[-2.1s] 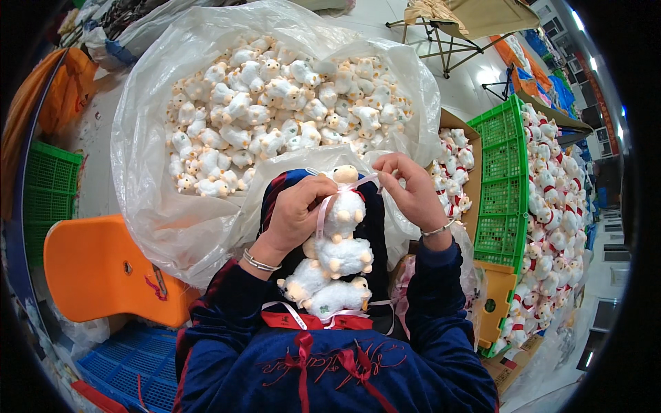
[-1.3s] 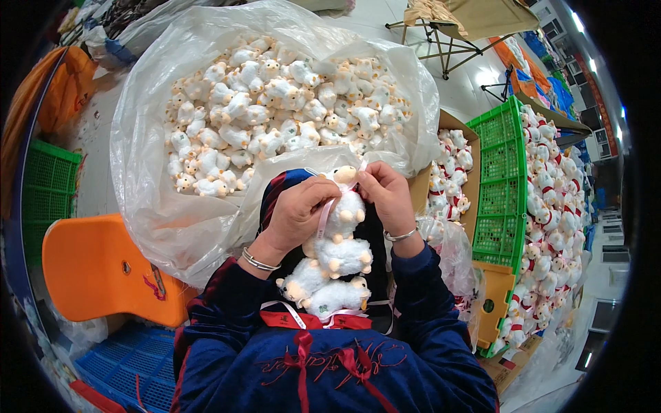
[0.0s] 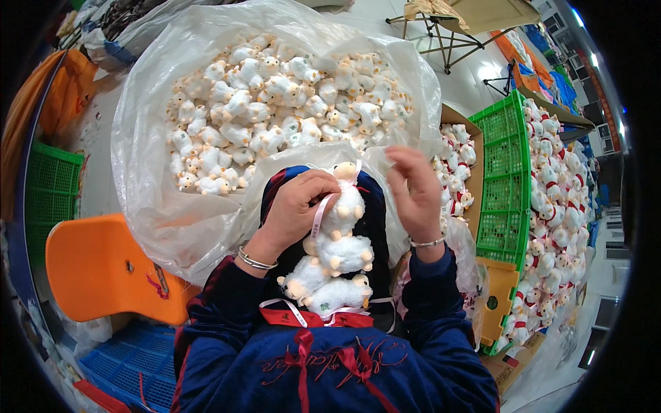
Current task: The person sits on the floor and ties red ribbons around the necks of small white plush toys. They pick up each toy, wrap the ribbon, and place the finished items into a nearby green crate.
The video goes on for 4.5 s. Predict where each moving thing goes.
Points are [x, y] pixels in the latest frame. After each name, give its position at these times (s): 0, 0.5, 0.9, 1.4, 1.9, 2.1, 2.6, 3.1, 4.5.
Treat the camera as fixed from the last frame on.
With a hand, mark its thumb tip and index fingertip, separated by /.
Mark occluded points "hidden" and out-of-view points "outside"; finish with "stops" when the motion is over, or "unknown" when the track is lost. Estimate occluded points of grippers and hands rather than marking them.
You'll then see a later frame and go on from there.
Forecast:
red bib with pink ribbon ties: [335, 193] [337, 191] [343, 190] [346, 185] [349, 183] [351, 181] [353, 180] [354, 183] [364, 186]
left hand: [337, 198]/[336, 190] [322, 198]/[335, 186] [341, 195]/[340, 192] [342, 191]/[342, 189] [346, 188]/[349, 181] [344, 188]/[347, 186] [344, 189]/[342, 187] [346, 193]/[346, 188] [351, 192]/[352, 189]
right hand: [387, 175]/[390, 156] [345, 193]/[349, 186] [347, 192]/[352, 186] [350, 181]/[352, 184] [354, 176]/[352, 181] [376, 161]/[366, 171] [358, 162]/[357, 167] [381, 174]/[381, 179] [378, 189]/[372, 187]

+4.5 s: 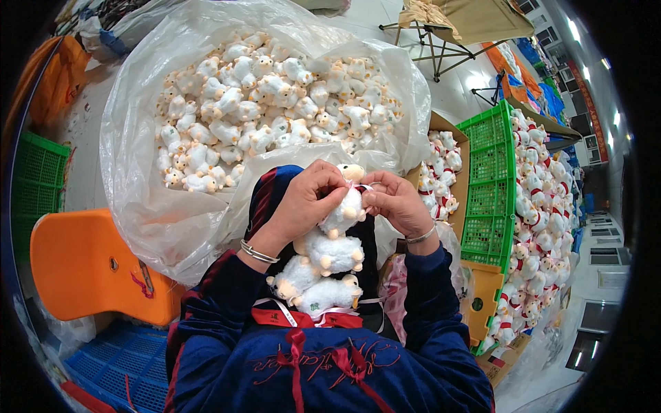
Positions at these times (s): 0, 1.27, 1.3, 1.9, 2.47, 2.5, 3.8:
right hand: [369, 191]/[363, 188] [362, 184]/[361, 181] [362, 184]/[361, 182] [360, 188]/[360, 184] [357, 194]/[358, 188] stops

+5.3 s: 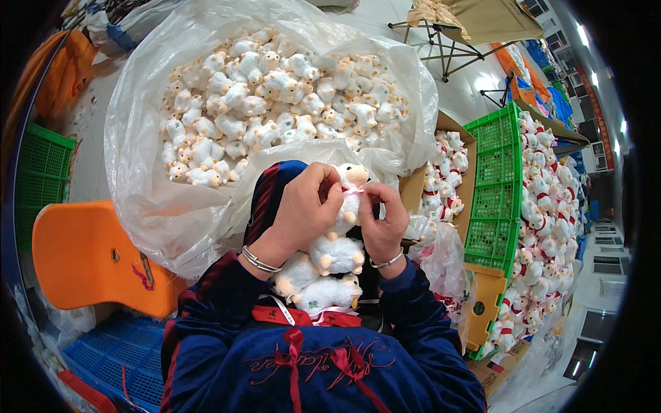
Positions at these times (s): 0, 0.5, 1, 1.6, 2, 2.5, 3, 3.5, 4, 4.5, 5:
right hand: [361, 197]/[368, 189] [392, 180]/[373, 186] [375, 179]/[366, 186] [373, 214]/[371, 206] [407, 191]/[396, 200] [360, 194]/[360, 198] [361, 194]/[359, 198] [365, 192]/[358, 198] [372, 189]/[363, 197] [364, 193]/[359, 194] [363, 190]/[358, 193]

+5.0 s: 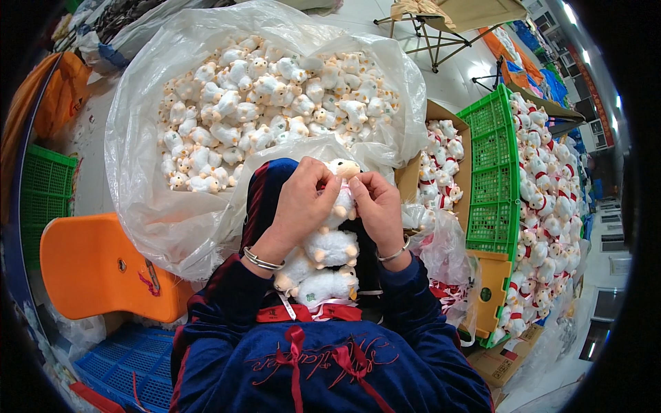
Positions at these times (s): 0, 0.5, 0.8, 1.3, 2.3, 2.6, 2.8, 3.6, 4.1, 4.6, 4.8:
white plush lamb toy: [342, 198] [344, 196] [337, 199] [351, 195] [353, 190] [351, 188] [354, 193] [335, 198] [337, 199] [340, 194] [338, 191]
red bib with pink ribbon ties: [344, 185] [347, 184] hidden hidden hidden hidden hidden [338, 187] [336, 195] [336, 205] [335, 202]
left hand: [335, 180]/[327, 183] [337, 178]/[329, 181] [337, 181]/[326, 184] [346, 179]/[336, 181] [349, 176]/[339, 178] [348, 175]/[338, 179] [348, 175]/[339, 178] [322, 179]/[321, 189] [331, 204]/[322, 198] [336, 209]/[318, 193] [334, 206]/[317, 189]
right hand: [352, 181]/[348, 185] [359, 177]/[353, 190] [342, 188]/[350, 187] [355, 183]/[354, 187] [362, 176]/[360, 182] [362, 177]/[361, 180] [361, 179]/[360, 183] [358, 183]/[348, 189] [345, 202]/[346, 200] [364, 189]/[354, 198] [354, 194]/[349, 201]

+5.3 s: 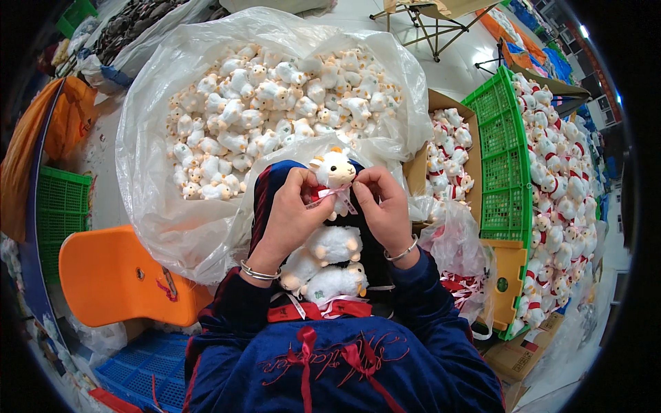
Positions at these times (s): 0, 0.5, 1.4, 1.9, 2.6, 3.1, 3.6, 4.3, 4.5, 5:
left hand: [331, 196]/[313, 186] [329, 190]/[313, 180] [333, 188]/[314, 181] [318, 183]/[312, 187] [324, 173]/[318, 175] [310, 182]/[304, 187] [328, 184]/[325, 187] [322, 177]/[320, 180] [324, 176]/[324, 178] [332, 180]/[332, 186]
right hand: [353, 190]/[355, 183] [340, 188]/[345, 182] [343, 187]/[339, 194] [350, 178]/[343, 188] [343, 174]/[340, 182] [334, 181]/[338, 184] [344, 183]/[349, 189] [340, 178]/[344, 184] [342, 177]/[346, 183] [349, 179]/[352, 184]

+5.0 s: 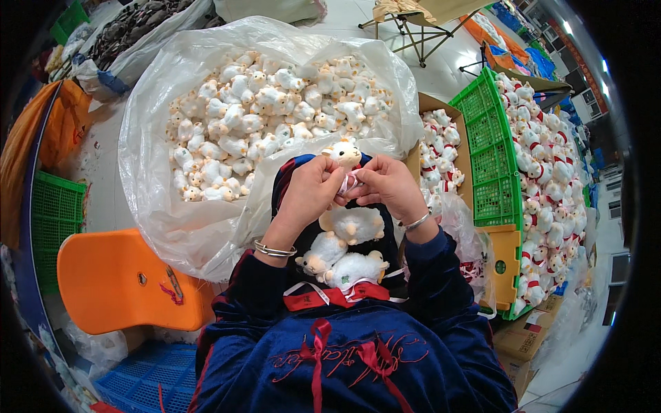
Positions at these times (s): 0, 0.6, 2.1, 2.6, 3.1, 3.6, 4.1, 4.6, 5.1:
white plush lamb toy: [353, 224] [353, 224] [363, 209] [356, 218] [356, 218] [356, 218] [356, 218] [341, 213] [370, 187]
red bib with pink ribbon ties: [367, 292] [367, 292] [367, 292] [367, 292] [361, 281] [384, 234] [366, 210] [306, 169] [319, 189]
left hand: [342, 170]/[341, 177] [339, 167]/[338, 175] [333, 225]/[338, 200] [340, 251]/[338, 248] [330, 251]/[330, 250] [381, 246]/[389, 224] [339, 217]/[355, 213] [290, 164]/[296, 166] [324, 197]/[324, 202]
right hand: [357, 168]/[360, 174] [355, 170]/[361, 175] [441, 266]/[444, 267] [411, 287]/[414, 269] [381, 284]/[383, 277] [386, 226]/[388, 228] [379, 196]/[379, 204] [343, 225]/[356, 207] [390, 194]/[365, 152]

